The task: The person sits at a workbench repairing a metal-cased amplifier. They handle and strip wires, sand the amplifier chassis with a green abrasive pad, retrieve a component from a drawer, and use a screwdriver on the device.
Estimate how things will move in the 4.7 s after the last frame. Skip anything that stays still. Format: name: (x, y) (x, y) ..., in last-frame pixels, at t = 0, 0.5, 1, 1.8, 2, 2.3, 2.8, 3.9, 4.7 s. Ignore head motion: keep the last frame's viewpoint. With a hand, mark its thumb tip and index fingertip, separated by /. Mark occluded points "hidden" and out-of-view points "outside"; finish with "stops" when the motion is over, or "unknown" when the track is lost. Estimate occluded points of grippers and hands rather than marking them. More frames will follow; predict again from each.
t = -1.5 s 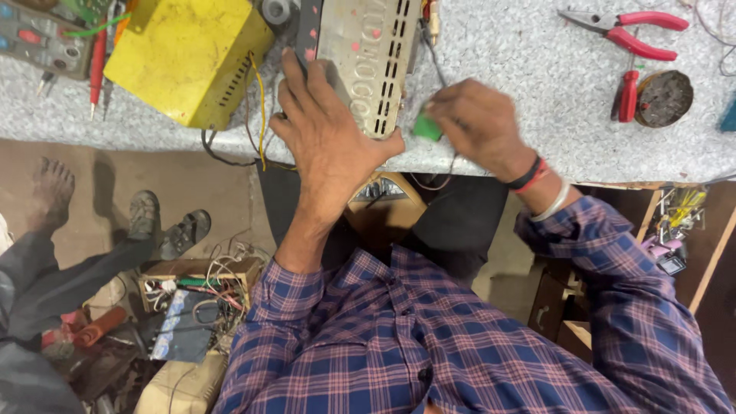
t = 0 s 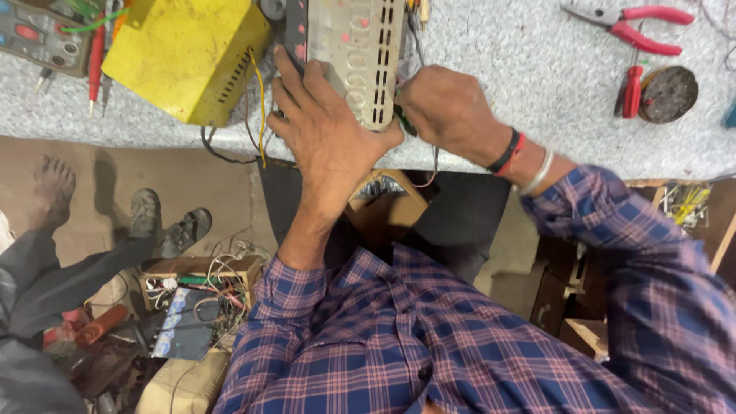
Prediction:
metal-cased Videocon amplifier: (351, 52) (349, 52) (347, 59) (367, 42) (400, 51) (447, 60) (432, 42) (383, 44) (381, 54)
green abrasive pad: (404, 117) (405, 110) (439, 91) hidden hidden hidden hidden hidden hidden
thin black wire: (419, 52) (419, 52) (419, 52) (419, 52) (419, 115) hidden hidden (427, 98) (460, 127)
left hand: (392, 117)/(313, 62) (393, 121)/(314, 63) (382, 120)/(295, 56) (366, 127)/(313, 57) (369, 159)/(330, 67) (389, 198)/(325, 77) (414, 177)/(317, 79) (419, 132)/(336, 93) (410, 146)/(326, 71)
right hand: (406, 103)/(409, 98) (404, 105)/(414, 95) (437, 76)/(451, 62) (395, 96)/(429, 76) (440, 96)/(469, 66) (489, 93)/(512, 58) (486, 96)/(536, 40) (443, 102)/(424, 76) (454, 71)/(452, 74)

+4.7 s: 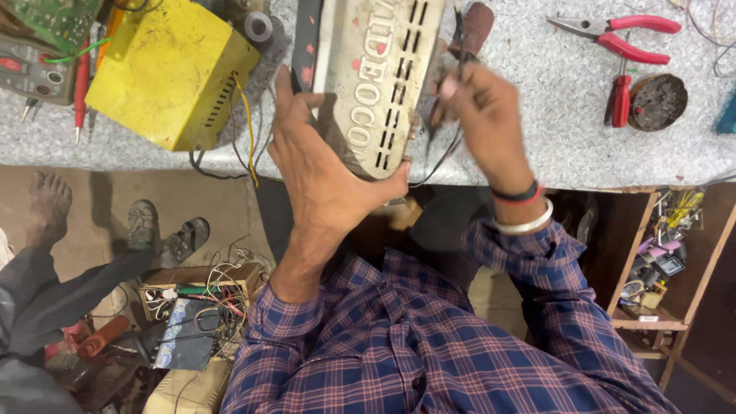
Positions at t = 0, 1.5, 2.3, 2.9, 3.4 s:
metal-cased Videocon amplifier: (368, 75) (441, 139) (430, 102) (432, 96) (403, 110)
red-handled screwdriver: (621, 94) (571, 94) (519, 86) (499, 126) (487, 85)
left hand: (401, 164)/(313, 94) (411, 178)/(388, 134) (437, 123)/(433, 79) (445, 115)/(437, 73) (440, 114)/(423, 73)
right hand: (444, 86)/(442, 88) (582, 103)/(572, 90) (492, 88)/(586, 24) (523, 128)/(542, 36) (500, 117)/outside

